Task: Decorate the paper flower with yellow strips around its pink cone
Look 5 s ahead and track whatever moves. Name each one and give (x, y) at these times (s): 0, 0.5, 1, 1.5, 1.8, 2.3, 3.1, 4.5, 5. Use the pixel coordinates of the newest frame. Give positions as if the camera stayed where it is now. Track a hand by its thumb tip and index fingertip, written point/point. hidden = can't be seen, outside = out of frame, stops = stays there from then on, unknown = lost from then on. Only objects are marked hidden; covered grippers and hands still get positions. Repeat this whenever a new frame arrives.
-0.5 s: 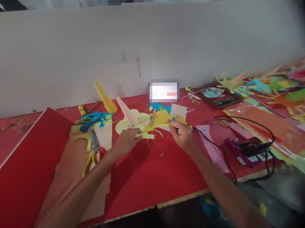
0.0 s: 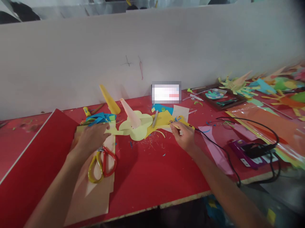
yellow paper flower with pink cone: (135, 122) (136, 119) (147, 125) (146, 124) stops
yellow hot glue gun: (181, 121) (181, 121) (181, 121) (181, 121) (181, 121) (181, 121) (181, 120) (167, 117) (162, 119)
yellow paper strip: (165, 127) (168, 123) (167, 126) (155, 140) (153, 145) (152, 145) (153, 147) (151, 144) (150, 147)
left hand: (111, 131)/(110, 128) (136, 108)/(133, 102) (147, 116)/(146, 111) (148, 121)/(145, 112) (139, 124)/(136, 114) (145, 144)/(151, 141) (153, 149)/(155, 141) (149, 144)/(152, 141) (148, 147)/(151, 146)
right hand: (173, 126)/(171, 128) (178, 121)/(175, 123) (174, 125)/(169, 123) (155, 140)/(150, 140) (154, 144)/(151, 145) (152, 145)/(154, 147) (176, 124)/(185, 123) (166, 123)/(170, 121) (163, 125)/(164, 123)

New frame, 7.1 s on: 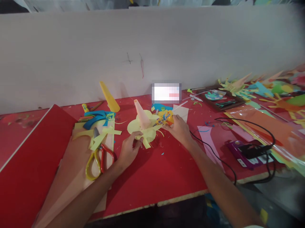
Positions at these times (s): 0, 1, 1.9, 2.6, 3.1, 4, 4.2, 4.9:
yellow hot glue gun: (166, 117) (168, 117) (169, 116) (176, 118) stops
yellow paper strip: (145, 142) (148, 140) (149, 144) (150, 144) (150, 143) (149, 141) (148, 141) (158, 135)
left hand: (142, 138)/(142, 135) (140, 140)/(148, 140) (146, 141)/(148, 132) (148, 142)/(150, 134) (150, 143)/(151, 135) (149, 142)/(149, 134) (138, 129)/(137, 124) (144, 110)/(140, 104)
right hand: (166, 123)/(170, 121) (168, 123)/(172, 120) (170, 122)/(173, 120) (172, 123)/(180, 119) (159, 126)/(157, 121) (156, 130)/(149, 124) (169, 121)/(165, 118) (178, 123)/(183, 120)

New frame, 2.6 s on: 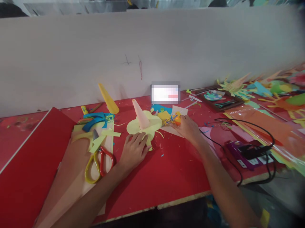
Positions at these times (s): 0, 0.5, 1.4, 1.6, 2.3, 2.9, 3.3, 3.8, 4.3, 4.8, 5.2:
yellow paper flower with pink cone: (143, 122) (143, 122) (143, 122) (143, 122) (142, 121) (145, 128) stops
yellow hot glue gun: (175, 119) (179, 122) (179, 122) (179, 121) (177, 120) (182, 115) (186, 112) (183, 113) (168, 123) (163, 127) (163, 126)
yellow paper strip: (150, 146) (150, 145) (149, 144) (148, 143) (157, 137) (162, 129) (164, 123) (163, 126) hidden hidden hidden
left hand: (148, 144)/(149, 136) (149, 145)/(150, 137) (149, 144)/(149, 136) (138, 131)/(136, 126) (143, 112)/(139, 106) (145, 120)/(137, 119) (145, 117)/(136, 116) (137, 127)/(135, 123) (118, 134)/(119, 133) (115, 131)/(117, 131) (122, 132)/(120, 133)
right hand: (171, 124)/(179, 120) (159, 127)/(156, 123) (156, 132)/(149, 126) (169, 122)/(164, 120) (177, 124)/(182, 121) (179, 119)/(186, 116) (183, 116)/(189, 114) (180, 117)/(185, 114) (166, 128)/(171, 125) (164, 131)/(165, 128) (166, 131)/(165, 127)

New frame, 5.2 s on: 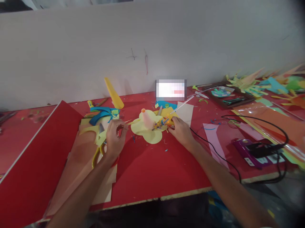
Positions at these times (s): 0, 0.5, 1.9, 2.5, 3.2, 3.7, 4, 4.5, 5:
yellow hot glue gun: (167, 121) (167, 121) (173, 117) (167, 119) (165, 122) (164, 122) (167, 120) (188, 110) (192, 110)
yellow paper strip: (119, 127) (142, 136) (153, 135) (153, 137) (154, 143) (154, 144) (154, 143) (155, 141) (164, 122)
left hand: (126, 125)/(125, 126) (140, 141)/(144, 141) (151, 144)/(154, 144) (154, 146)/(151, 146) (151, 143)/(150, 141) (152, 143)/(149, 142) (149, 141)/(148, 141) (151, 117)/(152, 113) (153, 112)/(144, 112)
right hand: (170, 126)/(169, 123) (171, 126)/(169, 123) (172, 122)/(177, 118) (167, 125)/(171, 121) (165, 126)/(168, 123) (164, 126)/(167, 124) (167, 125)/(170, 123) (180, 114)/(188, 115) (184, 113)/(191, 115)

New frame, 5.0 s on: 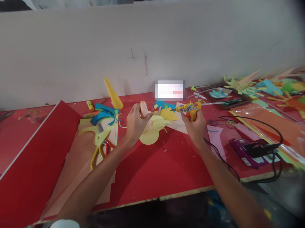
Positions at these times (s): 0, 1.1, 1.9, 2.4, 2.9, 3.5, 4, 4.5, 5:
yellow hot glue gun: (191, 110) (178, 116) (174, 118) (170, 120) (165, 122) (166, 122) (166, 122) (171, 118) (172, 118)
yellow paper strip: hidden hidden (120, 127) (132, 135) (140, 137) (142, 133) (148, 135) (154, 144) (155, 141)
right hand: (183, 114)/(190, 116) (171, 122)/(177, 120) (169, 124)/(175, 122) (169, 125)/(174, 123) (167, 127)/(166, 123) (169, 127)/(168, 124) (167, 127)/(168, 123) (172, 124)/(175, 120) (172, 124)/(174, 120)

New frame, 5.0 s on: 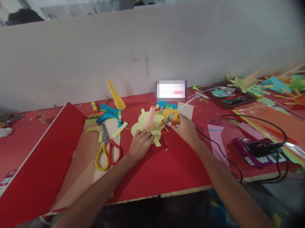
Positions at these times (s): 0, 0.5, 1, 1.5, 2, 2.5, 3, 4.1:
yellow hot glue gun: (173, 117) (174, 116) (174, 117) (174, 117) (181, 114) (186, 111) (181, 114) (166, 122)
yellow paper strip: (156, 141) (156, 143) (156, 143) (157, 143) (155, 141) (166, 122) (164, 121) hidden
yellow paper strip: (120, 129) (120, 129) (120, 129) (120, 129) (120, 129) (120, 129) hidden (108, 125)
left hand: (152, 138)/(151, 140) (146, 143)/(153, 136) (144, 142)/(151, 133) (145, 140)/(151, 134) (150, 121)/(150, 112) (149, 109)/(143, 107) (137, 115)/(136, 113) (112, 123)/(110, 121)
right hand: (173, 124)/(175, 119) (174, 123)/(177, 120) (174, 124)/(177, 120) (173, 124)/(177, 120) (179, 120)/(183, 117) (180, 115)/(186, 116) (175, 119)/(182, 119) (167, 127)/(168, 124)

